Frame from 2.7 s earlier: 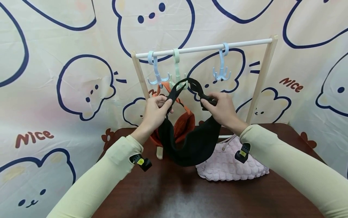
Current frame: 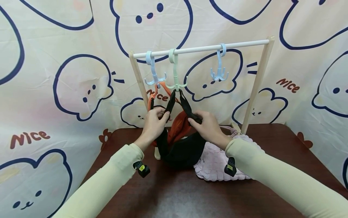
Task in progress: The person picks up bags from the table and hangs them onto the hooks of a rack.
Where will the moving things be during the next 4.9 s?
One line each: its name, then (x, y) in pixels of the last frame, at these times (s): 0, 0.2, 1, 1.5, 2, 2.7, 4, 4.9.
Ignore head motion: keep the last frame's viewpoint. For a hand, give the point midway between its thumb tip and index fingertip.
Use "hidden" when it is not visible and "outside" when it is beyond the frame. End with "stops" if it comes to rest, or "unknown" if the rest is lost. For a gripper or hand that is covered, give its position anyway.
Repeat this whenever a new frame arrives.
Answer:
left hand: (166, 113) (166, 114) (164, 112) (162, 110) (160, 110) (155, 110) (163, 113) (174, 124)
right hand: (185, 119) (186, 119) (188, 117) (188, 116) (190, 113) (197, 113) (204, 120) (213, 124)

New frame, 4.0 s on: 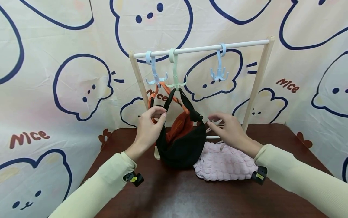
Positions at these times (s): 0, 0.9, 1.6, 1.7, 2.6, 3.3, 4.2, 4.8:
left hand: (163, 113) (174, 124) (183, 132) (183, 133) (198, 143) (202, 146) (199, 148) (198, 148)
right hand: (204, 120) (213, 124) (221, 124) (223, 125) (227, 131) (229, 133) (234, 137) (235, 138)

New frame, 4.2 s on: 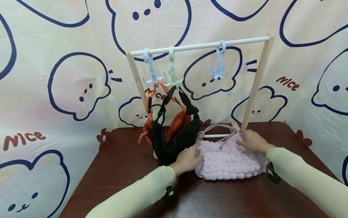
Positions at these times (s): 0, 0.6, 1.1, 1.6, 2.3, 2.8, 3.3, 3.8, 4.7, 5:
pink quilted handbag: (230, 159) (230, 159) (229, 159) (230, 159) (230, 159) (230, 160) (231, 162) (231, 166) (233, 173) (233, 175)
left hand: (198, 148) (197, 147) (196, 145) (196, 146) (196, 146) (197, 148) (196, 148) (195, 150) (195, 156) (194, 158)
right hand: (234, 136) (235, 137) (235, 136) (235, 137) (236, 135) (237, 134) (237, 135) (238, 137) (242, 146) (243, 150)

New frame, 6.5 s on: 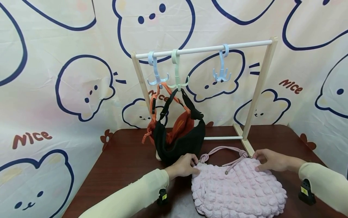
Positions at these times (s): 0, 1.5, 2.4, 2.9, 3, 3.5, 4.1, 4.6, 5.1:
left hand: (195, 169) (202, 158) (201, 167) (199, 170) stops
right hand: (251, 165) (241, 154) (241, 165) (242, 166) (242, 167) (242, 167) (242, 168) stops

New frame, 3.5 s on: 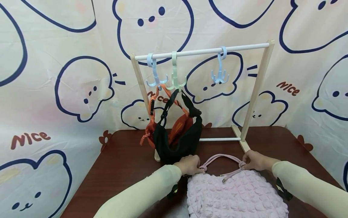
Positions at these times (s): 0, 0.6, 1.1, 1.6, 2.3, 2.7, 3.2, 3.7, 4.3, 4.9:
left hand: (197, 173) (197, 173) (197, 173) (198, 173) (199, 173) (199, 173) (199, 173) (198, 170) (199, 164) (198, 161)
right hand: (240, 168) (240, 169) (239, 168) (238, 168) (237, 168) (237, 168) (237, 169) (239, 168) (239, 163) (241, 158)

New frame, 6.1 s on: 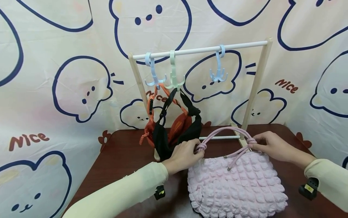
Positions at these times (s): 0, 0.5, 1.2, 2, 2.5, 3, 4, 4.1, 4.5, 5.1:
pink quilted handbag: (236, 184) (235, 179) (233, 175) (232, 174) (231, 170) (229, 166) (227, 155) (227, 153) (226, 151) (227, 146)
left hand: (198, 151) (198, 146) (199, 143) (200, 140) (199, 138) (199, 136) (199, 131) (198, 130) (198, 128) (199, 123)
right hand: (245, 145) (246, 140) (246, 138) (245, 138) (245, 136) (246, 134) (245, 126) (245, 125) (244, 122) (243, 115)

